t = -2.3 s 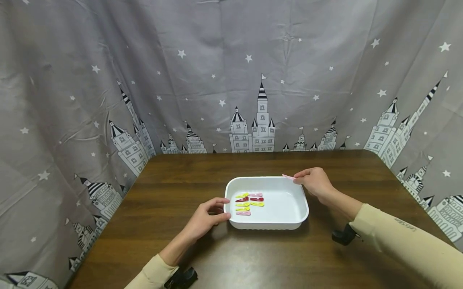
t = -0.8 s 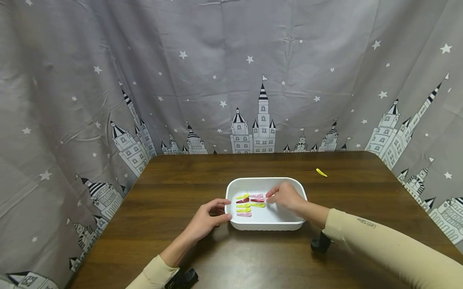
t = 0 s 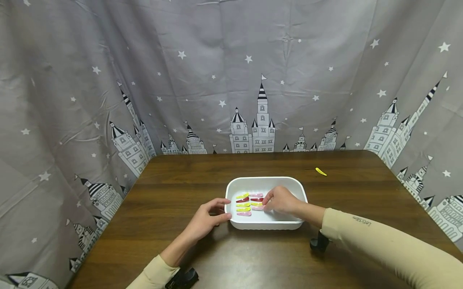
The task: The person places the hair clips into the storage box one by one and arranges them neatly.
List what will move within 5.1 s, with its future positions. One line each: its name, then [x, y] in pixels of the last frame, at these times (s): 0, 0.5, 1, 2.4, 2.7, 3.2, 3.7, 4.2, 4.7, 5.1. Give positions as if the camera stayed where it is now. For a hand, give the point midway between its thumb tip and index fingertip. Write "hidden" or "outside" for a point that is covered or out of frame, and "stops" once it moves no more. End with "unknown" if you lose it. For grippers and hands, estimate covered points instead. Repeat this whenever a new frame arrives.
right hand: [255, 207] [255, 209] [256, 201] [300, 163] [306, 164] [312, 168] stops

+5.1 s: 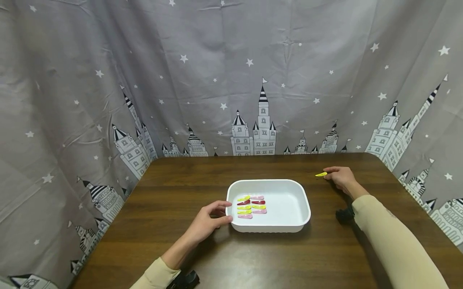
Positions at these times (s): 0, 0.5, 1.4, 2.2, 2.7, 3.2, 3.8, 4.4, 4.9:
yellow hair clip: [321, 174] [321, 174] [322, 174] [320, 168] [317, 168] [307, 171] [293, 178] [279, 186] [269, 194]
right hand: [315, 174] [315, 175] [317, 175] [315, 170] [312, 169] [302, 172] [289, 180] [275, 187] [264, 195]

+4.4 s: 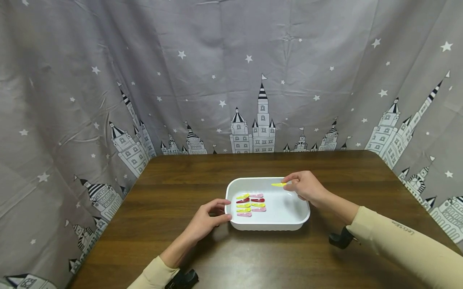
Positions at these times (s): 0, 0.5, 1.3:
yellow hair clip: [279, 185] [268, 193] [260, 207]
right hand: [274, 186] [263, 193] [254, 207]

